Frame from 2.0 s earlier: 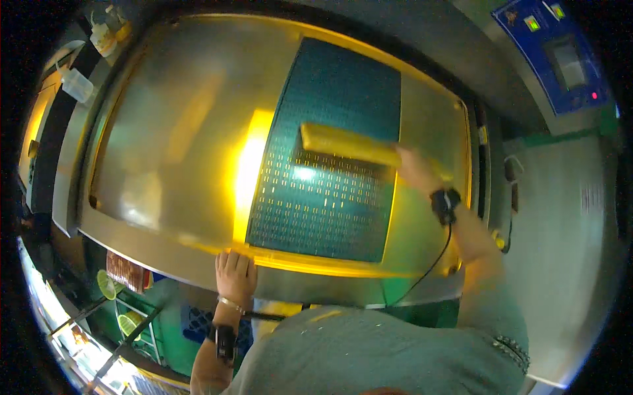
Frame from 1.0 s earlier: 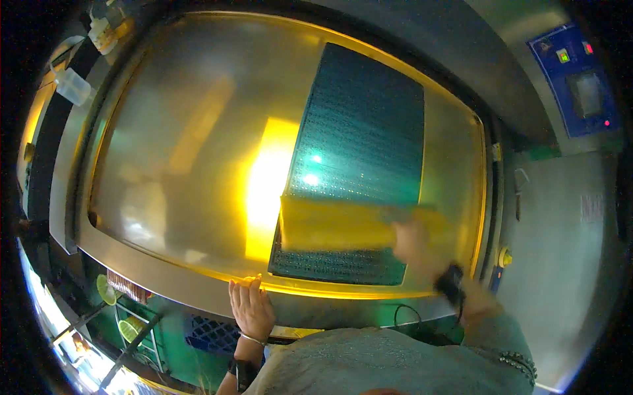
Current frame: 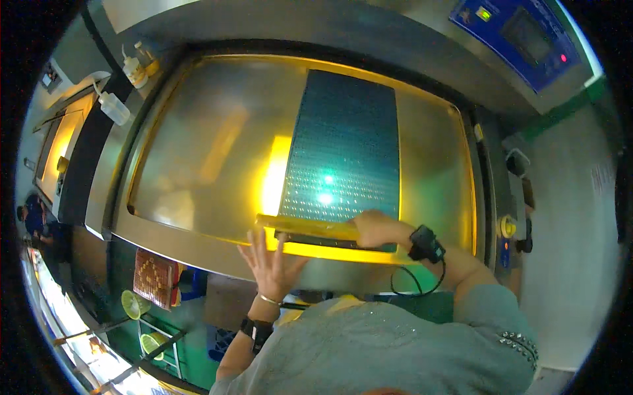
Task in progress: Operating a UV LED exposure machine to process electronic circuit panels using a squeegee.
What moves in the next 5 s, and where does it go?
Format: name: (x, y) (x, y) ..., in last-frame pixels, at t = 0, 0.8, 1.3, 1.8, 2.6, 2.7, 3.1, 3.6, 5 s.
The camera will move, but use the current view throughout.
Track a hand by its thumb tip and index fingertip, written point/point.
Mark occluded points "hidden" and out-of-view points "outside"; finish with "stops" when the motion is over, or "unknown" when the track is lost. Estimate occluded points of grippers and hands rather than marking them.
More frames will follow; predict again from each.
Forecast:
yellow squeegee: (331, 231) (332, 253) (336, 257) (340, 271) (363, 231) (363, 231) (379, 251) stops
green circuit panel: hidden hidden hidden hidden hidden hidden (358, 146) (344, 149) (351, 190)
steel exposure tray with hinged lid and black handle: hidden hidden hidden hidden (337, 150) (337, 150) (322, 153) (306, 159) (322, 114)
left hand: (303, 256)/(282, 233) (312, 265)/(313, 255) (312, 277)/(317, 265) (339, 280)/(338, 271) (285, 278)/(280, 268) (277, 268)/(271, 259) (254, 227)/(258, 228) (270, 242)/(273, 246) (279, 224)/(283, 217)
right hand: (361, 238)/(351, 230) (489, 256)/(496, 255) (487, 245)/(492, 242) (380, 286)/(375, 276) (357, 257)/(359, 248) (349, 257)/(350, 247) (324, 231)/(323, 216) (315, 267)/(314, 263) (428, 202)/(474, 155)

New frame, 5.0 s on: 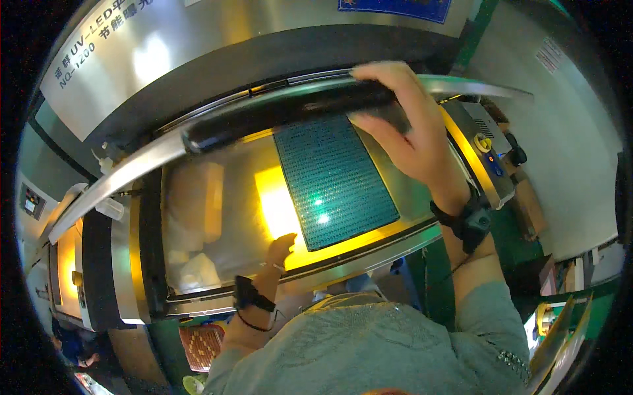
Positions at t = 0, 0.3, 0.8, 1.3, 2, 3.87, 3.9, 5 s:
green circuit panel: (333, 178) (333, 178) (340, 171) (370, 185) outside outside outside hidden
green circuit panel: hidden hidden hidden hidden hidden outside outside (343, 176)
steel exposure tray with hinged lid and black handle: (287, 111) (308, 75) (485, 124) stops
left hand: (296, 236)/(297, 230) (300, 242)/(300, 239) (311, 244)/(314, 247) (354, 250)/(351, 255) (376, 268)/(374, 273) (469, 341)/(463, 364) (464, 333)/(461, 355) (316, 238)/(312, 242)
right hand: (366, 122)/(369, 81) (368, 84)/(374, 46) (399, 215)/(401, 209) (400, 234)/(399, 226) outside outside outside (383, 236)/(388, 222)

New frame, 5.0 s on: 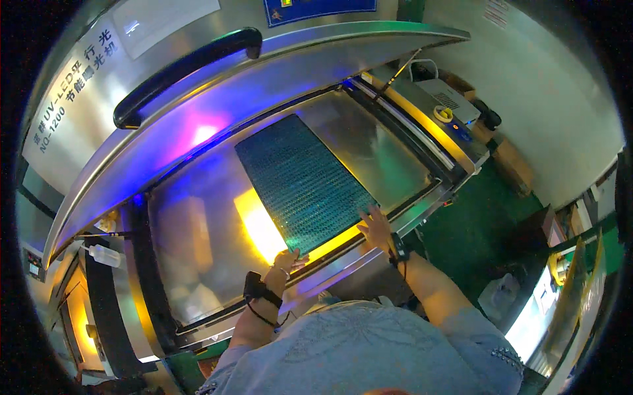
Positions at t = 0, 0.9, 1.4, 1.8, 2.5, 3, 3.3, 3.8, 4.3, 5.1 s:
yellow squeegee: hidden hidden hidden hidden hidden hidden hidden hidden (404, 266) (367, 219)
steel exposure tray with hinged lid and black handle: (228, 111) (215, 117) (256, 171) (277, 202) (286, 201) (280, 203) stops
left hand: (296, 249)/(294, 254) (293, 266)/(272, 256) (239, 294)/(251, 259) (290, 303)/(297, 306) (296, 297)/(288, 299) (307, 272)/(278, 264) (306, 274)/(277, 265) (307, 276)/(283, 261) (311, 270)/(288, 257) (314, 265)/(290, 255)
right hand: (359, 228)/(359, 214) (210, 45)/(215, 40) (291, 224)/(281, 211) (339, 295)/(330, 290) (402, 253)/(401, 246) (392, 249)/(396, 233) (392, 251)/(398, 236) (389, 254)/(396, 239) (410, 268)/(409, 264) (408, 214)/(401, 207)

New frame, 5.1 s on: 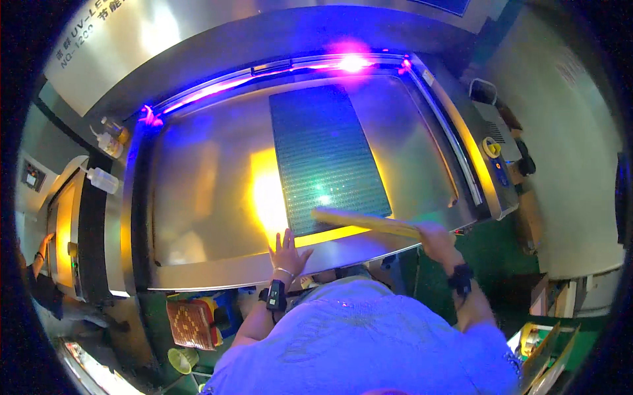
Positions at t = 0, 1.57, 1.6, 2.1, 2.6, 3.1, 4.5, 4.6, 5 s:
yellow squeegee: (381, 225) (358, 234) (358, 234) (359, 235) (359, 235) (360, 235) (358, 183) (350, 151) (336, 93)
left hand: (311, 251)/(290, 232) (306, 259)/(290, 236) stops
right hand: (422, 237)/(419, 228) (372, 236)/(365, 226) (372, 236)/(364, 226) (372, 238)/(364, 227) (373, 239)/(364, 228) (375, 240)/(364, 228) (376, 178)/(362, 169) (368, 147)/(355, 140) (350, 93)/(342, 88)

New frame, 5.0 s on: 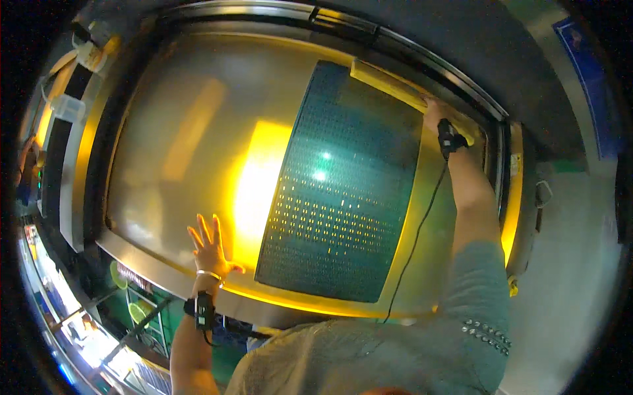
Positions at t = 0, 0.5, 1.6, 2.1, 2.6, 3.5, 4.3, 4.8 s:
yellow squeegee: (410, 99) (331, 294) (312, 317) (350, 358) (355, 380) (405, 281) (392, 320) (392, 320)
green circuit panel: hidden hidden hidden hidden hidden hidden (367, 99) (359, 128)
steel exposure tray with hinged lid and black handle: hidden hidden hidden hidden hidden hidden (310, 114) (310, 137)
left hand: (240, 271)/(214, 216) (245, 267)/(220, 212) (254, 282)/(256, 252) (282, 292)/(284, 286) (274, 307)/(277, 302) (295, 307)/(292, 295) (263, 310)/(255, 293) (232, 263)/(240, 257)
right hand: (427, 112)/(422, 98) (362, 295)/(353, 276) (343, 300)/(335, 289) (479, 306)/(486, 304) (484, 304)/(491, 304) (409, 301)/(411, 303) (336, 278)/(337, 270) (296, 258)/(295, 245)

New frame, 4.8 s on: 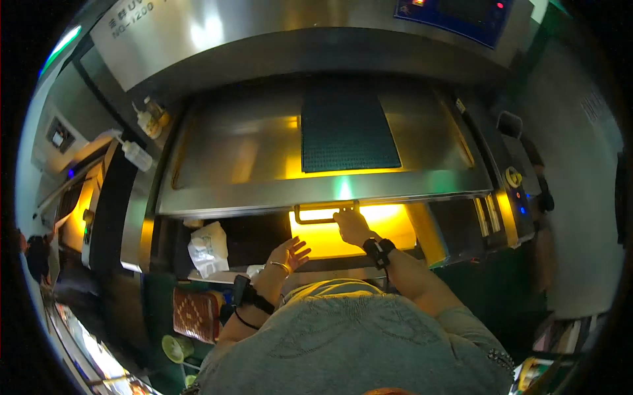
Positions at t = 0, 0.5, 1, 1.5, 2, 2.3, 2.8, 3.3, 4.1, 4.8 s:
green circuit panel: (346, 131) (352, 147) (355, 167) (355, 167) (355, 167) (353, 165) (390, 182) (453, 327) outside outside
steel exposure tray with hinged lid and black handle: (321, 140) (327, 155) (325, 163) (314, 96) (472, 74) stops
left hand: (296, 236)/(300, 238) (313, 260)/(319, 262) (307, 287)/(315, 272) (298, 204)/(307, 200) (281, 227)/(285, 227) (292, 223)/(292, 228) (367, 262)/(368, 271) (369, 250)/(380, 237) (369, 252)/(373, 245) (387, 272)/(398, 256)
right hand: (341, 224)/(337, 215) (343, 271)/(343, 266) (350, 285)/(342, 275) (394, 125)/(400, 79) (407, 110)/(417, 81) (406, 214)/(412, 208) (415, 225)/(409, 221) outside/(413, 388) outside outside

